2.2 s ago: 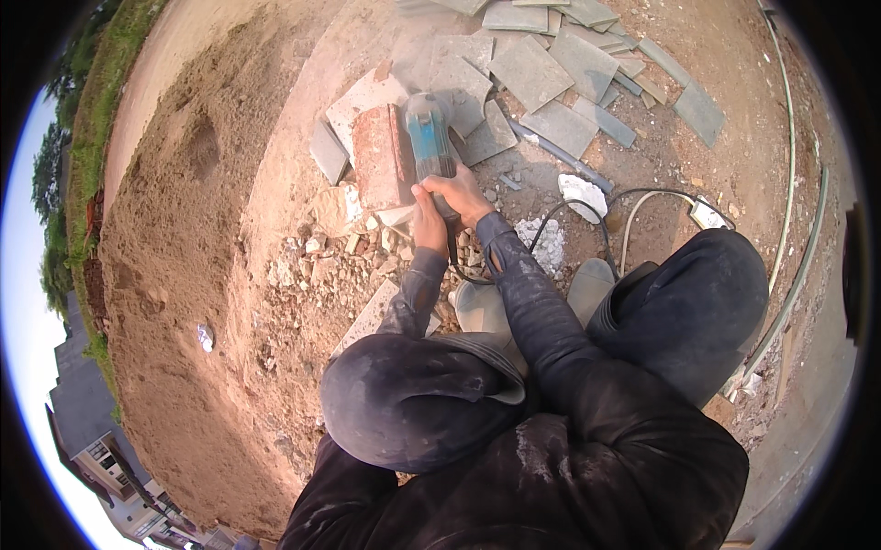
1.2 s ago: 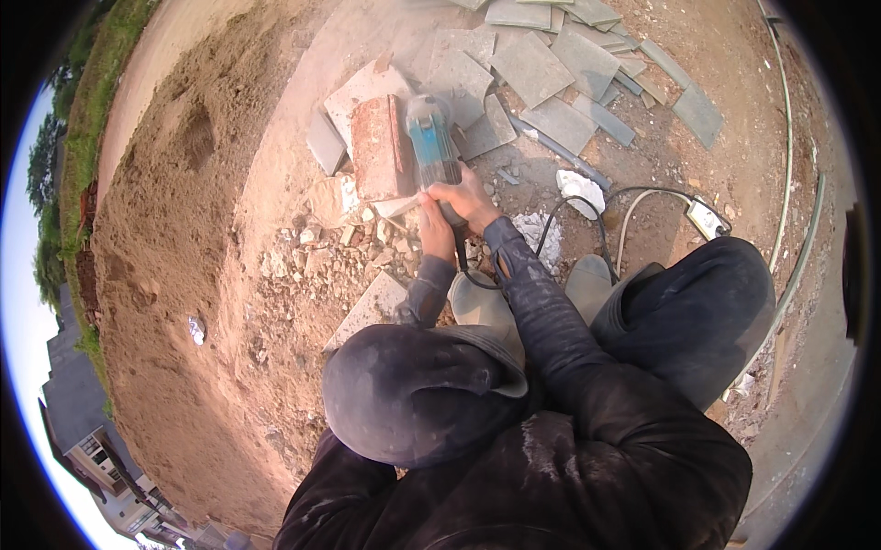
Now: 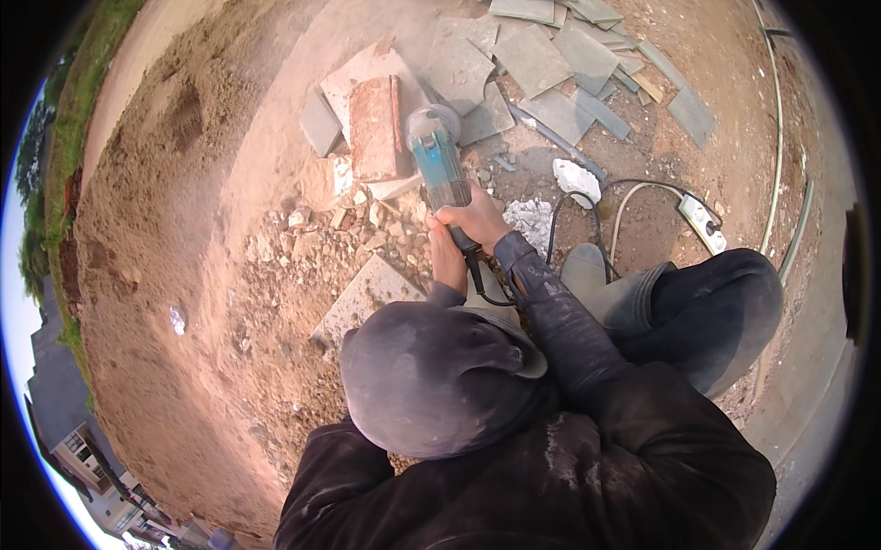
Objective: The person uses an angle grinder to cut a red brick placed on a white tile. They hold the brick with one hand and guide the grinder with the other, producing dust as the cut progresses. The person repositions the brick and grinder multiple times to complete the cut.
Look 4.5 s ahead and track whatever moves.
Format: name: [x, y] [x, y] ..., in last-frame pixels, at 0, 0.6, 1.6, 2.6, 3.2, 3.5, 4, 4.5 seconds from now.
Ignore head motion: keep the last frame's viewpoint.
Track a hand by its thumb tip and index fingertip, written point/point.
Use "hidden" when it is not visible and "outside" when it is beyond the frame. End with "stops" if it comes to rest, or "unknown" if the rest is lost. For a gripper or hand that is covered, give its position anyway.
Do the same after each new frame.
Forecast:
teal angle grinder: [438, 161] [437, 168] [498, 130] [446, 120] [367, 110] [358, 106] stops
red brick: [377, 129] [377, 129] [372, 119] [392, 116] stops
left hand: [427, 219]/[452, 209] [426, 227]/[453, 216] [407, 141]/[386, 122] [442, 190]/[442, 182] [373, 139]/[381, 142] [355, 131]/[367, 131] [366, 131]/[369, 128] [363, 128]/[368, 127]
right hand: [437, 211]/[441, 187] [439, 221]/[441, 195] [483, 176]/[491, 161] [435, 178]/[462, 152] [371, 184]/[403, 137] [354, 173]/[389, 125] [352, 159]/[378, 129] unknown

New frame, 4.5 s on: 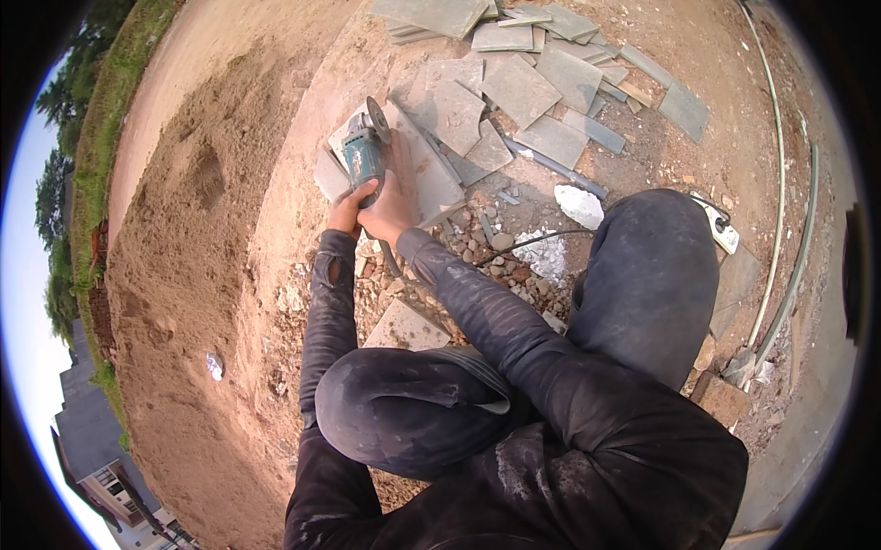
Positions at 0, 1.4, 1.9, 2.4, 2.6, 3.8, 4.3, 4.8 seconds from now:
teal angle grinder: [363, 157] [364, 162] [370, 164] [370, 160] [368, 157] [471, 142] [446, 143] [450, 141]
left hand: [370, 183]/[375, 181] [370, 191]/[375, 188] [373, 190]/[378, 187] [374, 185]/[379, 184] [373, 183]/[377, 182] [477, 216]/[486, 214] [488, 215]/[468, 198] [465, 216]/[446, 203]

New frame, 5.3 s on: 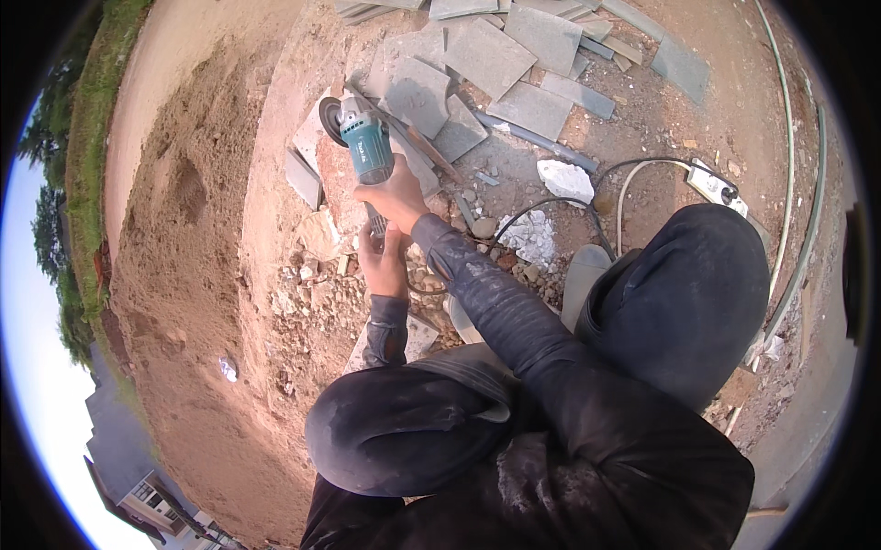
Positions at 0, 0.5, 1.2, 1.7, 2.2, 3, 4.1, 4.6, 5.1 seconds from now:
teal angle grinder: [368, 147] [334, 153] [394, 134] [369, 140] [370, 143] [375, 138] [356, 157] [380, 140] [369, 153]
left hand: [390, 227]/[378, 217] [350, 244]/[337, 232] [414, 208]/[398, 202] [397, 202]/[386, 194] [403, 203]/[387, 195] [402, 198]/[390, 191] [367, 230]/[372, 228] [396, 214]/[387, 212] [387, 226]/[382, 219]
right hand: [358, 193]/[388, 165] [336, 199]/[366, 171] [380, 176]/[386, 156] [369, 171]/[377, 156] [370, 178]/[377, 154] [373, 172]/[381, 149] [343, 203]/[380, 173] [366, 181]/[382, 159] [360, 193]/[384, 170]

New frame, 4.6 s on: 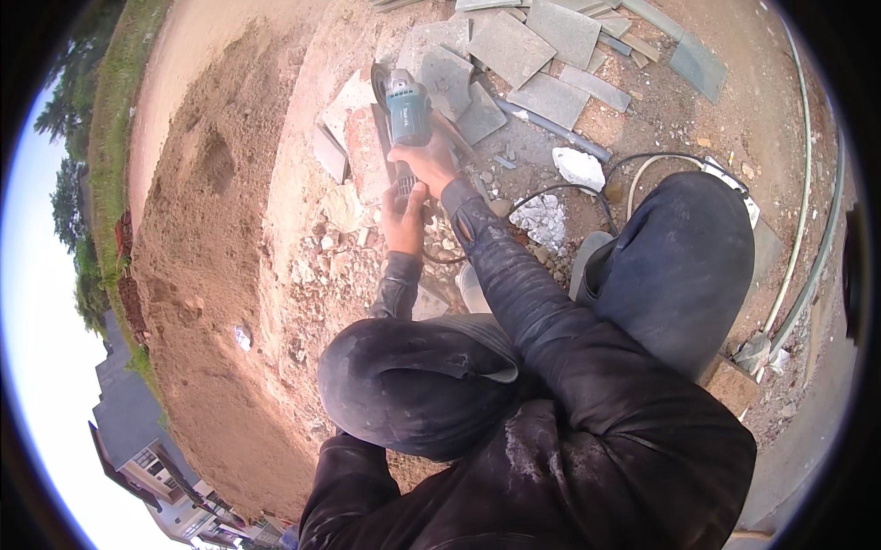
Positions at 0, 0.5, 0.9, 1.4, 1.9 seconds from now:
teal angle grinder: [407, 118] [396, 130] [381, 131] [394, 136] [403, 142]
left hand: [417, 187]/[410, 185] [408, 198]/[405, 192] [388, 203]/[387, 199] [407, 206]/[406, 201] [423, 206]/[420, 202]
right hand: [392, 155]/[409, 136] [385, 166]/[410, 147] [365, 170]/[404, 144] [382, 175]/[412, 153] [398, 176]/[410, 156]

